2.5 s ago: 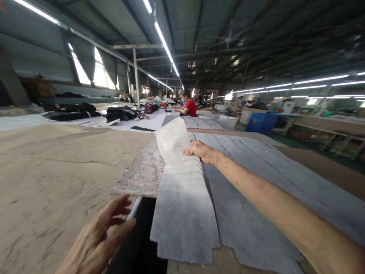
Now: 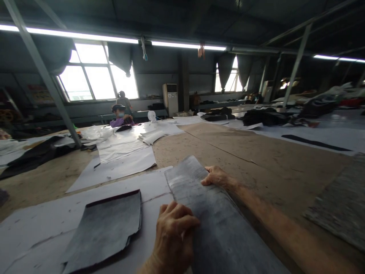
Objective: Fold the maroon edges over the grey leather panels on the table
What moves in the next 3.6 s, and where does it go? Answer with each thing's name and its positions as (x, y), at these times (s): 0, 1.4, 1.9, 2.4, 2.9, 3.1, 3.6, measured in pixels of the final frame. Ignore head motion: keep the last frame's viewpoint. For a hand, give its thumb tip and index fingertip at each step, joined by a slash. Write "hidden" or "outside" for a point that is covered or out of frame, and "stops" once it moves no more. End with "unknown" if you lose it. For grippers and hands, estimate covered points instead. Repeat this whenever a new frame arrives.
stack of grey leather panels: (217, 217) (212, 216) (213, 223) (214, 229) (222, 237) (222, 237) (220, 236)
left hand: (191, 221)/(201, 224) outside/(214, 273) unknown
right hand: (197, 174)/(197, 175) (198, 168)/(195, 166) unknown

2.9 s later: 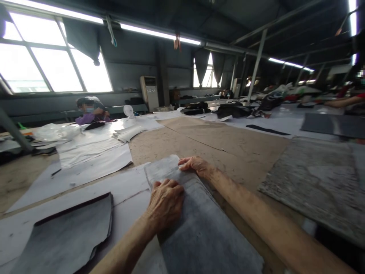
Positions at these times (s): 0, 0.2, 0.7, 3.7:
stack of grey leather panels: (197, 221) (197, 221) (195, 220) (187, 223)
right hand: (178, 159)/(177, 161) (178, 158)/(177, 161) (179, 156)/(178, 156) outside

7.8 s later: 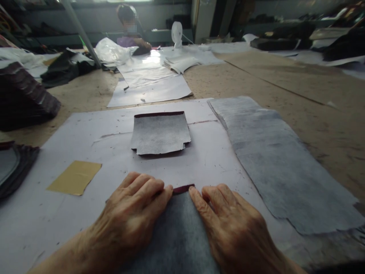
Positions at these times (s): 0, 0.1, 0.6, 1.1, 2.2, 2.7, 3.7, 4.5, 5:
grey leather panel with maroon edge: (177, 236) (171, 237) (164, 238) (152, 244) (131, 241) (130, 236) (134, 227) (133, 222) (156, 201)
left hand: (159, 197)/(175, 190) (150, 198)/(169, 191) (152, 199)/(167, 192) (155, 202)/(167, 194) (123, 208)/(141, 201) (108, 211)/(129, 200) (95, 254)/(122, 231) (101, 228)/(110, 199) unknown
right hand: (209, 207)/(191, 192) (211, 208)/(191, 191) (202, 209)/(182, 196) (183, 203)/(167, 194) (152, 208)/(142, 198) (146, 209)/(135, 200) (138, 204)/(113, 199) (146, 199)/(145, 204) (164, 193)/(162, 194)

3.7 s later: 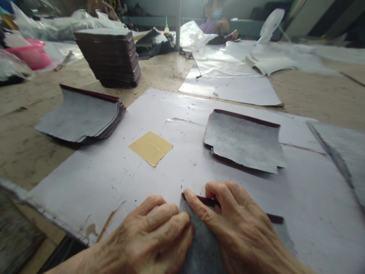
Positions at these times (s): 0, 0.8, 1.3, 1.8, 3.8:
grey leather panel with maroon edge: (220, 244) (183, 212) (197, 199) (207, 177) hidden
left hand: (182, 248)/(197, 234) (188, 223)/(200, 197) unknown
right hand: (217, 215)/(190, 193) (220, 211)/(219, 217) (254, 222)/(255, 223) outside unknown

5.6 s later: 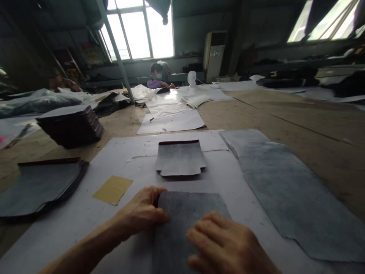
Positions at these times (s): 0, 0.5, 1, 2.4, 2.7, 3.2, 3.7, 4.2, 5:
grey leather panel with maroon edge: (188, 232) (166, 247) (182, 245) (182, 240) (184, 243) (178, 244) (175, 246) (164, 246) (154, 242)
left hand: (171, 219)/(175, 209) (179, 212)/(183, 201) (188, 205)/(197, 205) (190, 211)/(202, 207) (189, 209)/(201, 207) (172, 210)/(185, 204) (175, 212)/(185, 208) (159, 208)/(173, 205) (147, 209)/(162, 206)
right hand: (198, 238)/(194, 242) (196, 246)/(180, 234) (222, 234)/(204, 216) (223, 224)/(208, 207) (223, 223)/(203, 206) (215, 225)/(197, 211) (221, 200)/(208, 197) (196, 215)/(182, 210) (175, 215)/(167, 212)

